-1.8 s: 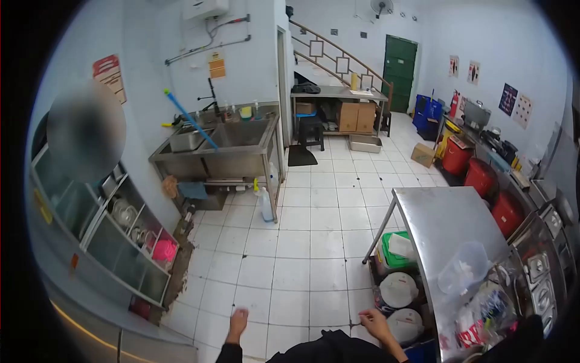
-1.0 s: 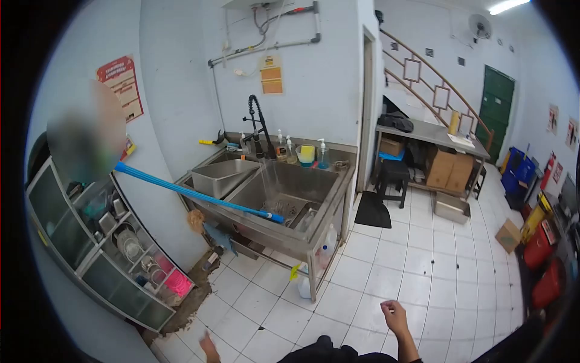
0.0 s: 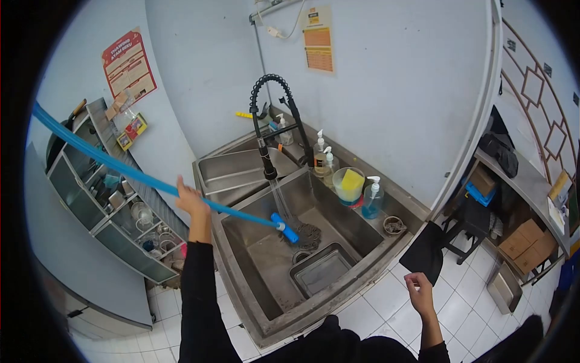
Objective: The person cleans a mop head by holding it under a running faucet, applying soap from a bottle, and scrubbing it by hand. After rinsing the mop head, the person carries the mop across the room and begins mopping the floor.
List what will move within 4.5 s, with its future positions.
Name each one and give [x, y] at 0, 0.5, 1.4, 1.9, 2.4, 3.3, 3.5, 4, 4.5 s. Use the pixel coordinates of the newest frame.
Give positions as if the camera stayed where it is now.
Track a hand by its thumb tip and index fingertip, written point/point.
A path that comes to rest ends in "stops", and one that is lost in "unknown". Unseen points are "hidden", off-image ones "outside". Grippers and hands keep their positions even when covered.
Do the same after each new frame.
blue-handled string mop: [178, 192] [204, 160] [218, 225] [209, 179] [184, 199] [201, 246] [201, 244] [198, 242] [199, 281]
clear soap bottle with orange and black label: [320, 157] [320, 157] [320, 157] [320, 157] [321, 158] [321, 163] [322, 162] [323, 139] [304, 152]
white pump cap with tube: [320, 138] [320, 138] [320, 138] [320, 138] [321, 136] [317, 141] [319, 140] [322, 115] [297, 112]
left hand: [180, 176]/[185, 191] [193, 133]/[197, 156] [221, 209]/[234, 223] [207, 159]/[217, 179] [133, 179]/[159, 199] [207, 227]/[214, 239] [210, 226]/[215, 237] [208, 226]/[213, 233] [210, 259]/[209, 269]
right hand: [410, 280]/[408, 279] [399, 244]/[399, 243] [370, 222]/[368, 221] [354, 212]/[351, 208] [319, 139]/[326, 133] [316, 156]/[317, 141] [317, 154]/[319, 142] [316, 131]/[321, 119] [297, 130]/[292, 125]

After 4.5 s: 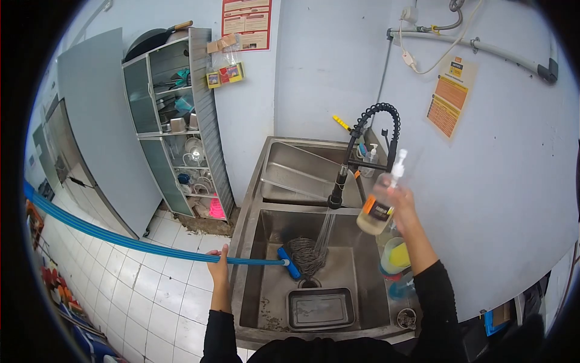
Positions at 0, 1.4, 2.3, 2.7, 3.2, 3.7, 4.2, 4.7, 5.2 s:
blue-handled string mop: [201, 257] [187, 282] stops
clear soap bottle with orange and black label: [379, 206] [318, 272] [329, 218] [325, 206] [338, 223] [312, 252] [303, 251] [305, 253] [296, 253]
white pump cap with tube: [398, 166] [267, 274] [244, 228] [244, 227] [246, 227] [253, 224] [259, 225] [259, 223] [300, 234]
left hand: [225, 247]/[219, 251] [268, 281]/[263, 273] [243, 233]/[239, 229] [243, 231]/[239, 226] [245, 231]/[240, 226] [251, 227]/[248, 222] [256, 228]/[255, 224] [256, 225]/[255, 222] [276, 269]/[273, 243]
right hand: [389, 190]/[386, 178] [308, 285]/[311, 260] [317, 223]/[313, 212] [324, 219]/[311, 212] [317, 225]/[320, 220] [303, 258]/[316, 238] [295, 261]/[307, 237] [297, 263]/[309, 240] [289, 260]/[300, 239]

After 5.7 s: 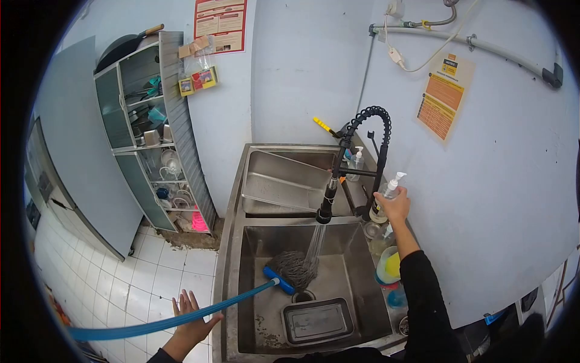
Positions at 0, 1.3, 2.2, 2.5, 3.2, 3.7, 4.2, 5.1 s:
blue-handled string mop: [201, 313] [213, 260] [195, 287] [193, 259] [238, 302] [256, 281] [308, 267] [317, 286]
white pump cap with tube: [394, 183] [386, 195] stops
left hand: [216, 317]/[193, 294] [213, 237]/[224, 258] [181, 264]/[202, 289] [186, 237]/[201, 255] [234, 281]/[246, 300] [248, 254]/[262, 273] [307, 245]/[299, 265] [297, 254]/[304, 273]
right hand: [377, 196]/[401, 191] [366, 203]/[376, 191] [325, 235]/[322, 233] [325, 238]/[326, 241] [339, 267]/[337, 269] [354, 330]/[356, 324] [365, 338]/[368, 334] [368, 336]/[370, 334]

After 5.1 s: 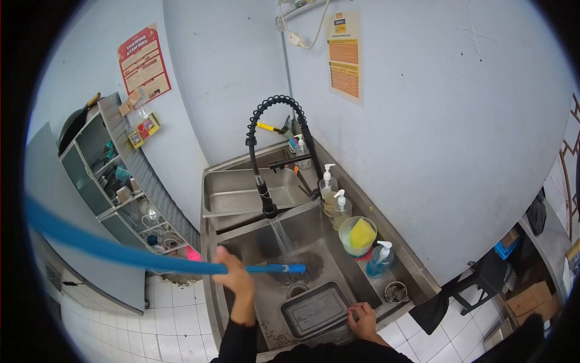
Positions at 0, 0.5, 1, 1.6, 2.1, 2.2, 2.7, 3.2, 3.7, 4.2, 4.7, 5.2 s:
blue-handled string mop: [217, 269] [214, 271] [233, 275] [170, 247] [202, 274] [219, 270] [212, 290] [184, 277] [216, 277] [231, 283] [205, 254] [230, 280]
left hand: [217, 249]/[231, 264] [212, 249]/[227, 266] [242, 251]/[247, 265] [141, 217]/[161, 250] [205, 252]/[218, 273] [222, 249]/[232, 266] [216, 265]/[229, 285] [155, 255]/[179, 275] [217, 256]/[230, 273] [236, 259]/[245, 274] [203, 229]/[215, 252] [234, 258]/[245, 269]

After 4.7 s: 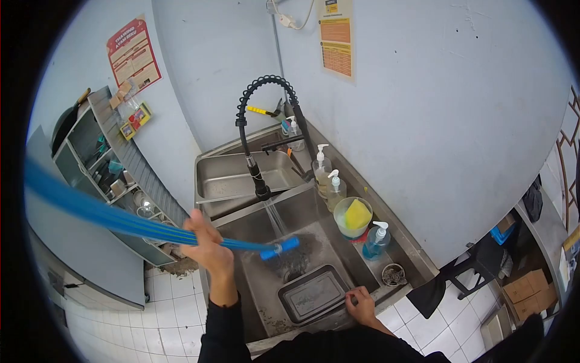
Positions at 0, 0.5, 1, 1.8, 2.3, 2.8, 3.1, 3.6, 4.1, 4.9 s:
blue-handled string mop: [194, 239] [223, 265] [192, 258] [169, 266] [204, 281] [223, 262] [223, 268] [147, 262] [209, 254] [223, 240]
left hand: [191, 212]/[204, 236] [227, 242]/[238, 254] [189, 236]/[202, 256] [128, 261]/[155, 274] [201, 261]/[214, 275] [225, 237]/[237, 252] [227, 244]/[238, 261] [125, 237]/[147, 264] [210, 237]/[220, 251] [237, 223]/[239, 242]

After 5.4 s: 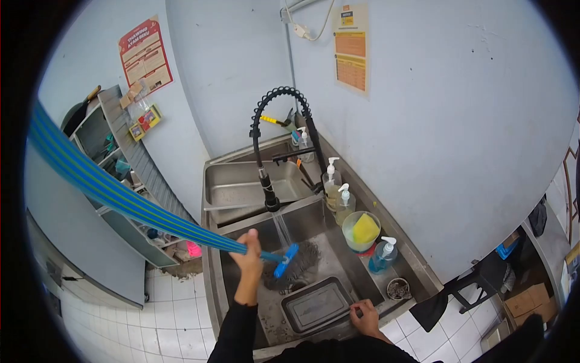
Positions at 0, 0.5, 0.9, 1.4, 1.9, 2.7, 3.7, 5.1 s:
blue-handled string mop: [236, 247] [209, 236] [194, 249] [217, 257] [215, 228] [221, 259] [231, 244] [215, 269]
left hand: [251, 234]/[252, 253] [218, 215]/[220, 234] [203, 236]/[205, 252] [230, 243]/[232, 258] [226, 215]/[226, 234] [236, 243]/[237, 258] [248, 228]/[248, 245] [230, 249]/[233, 269]

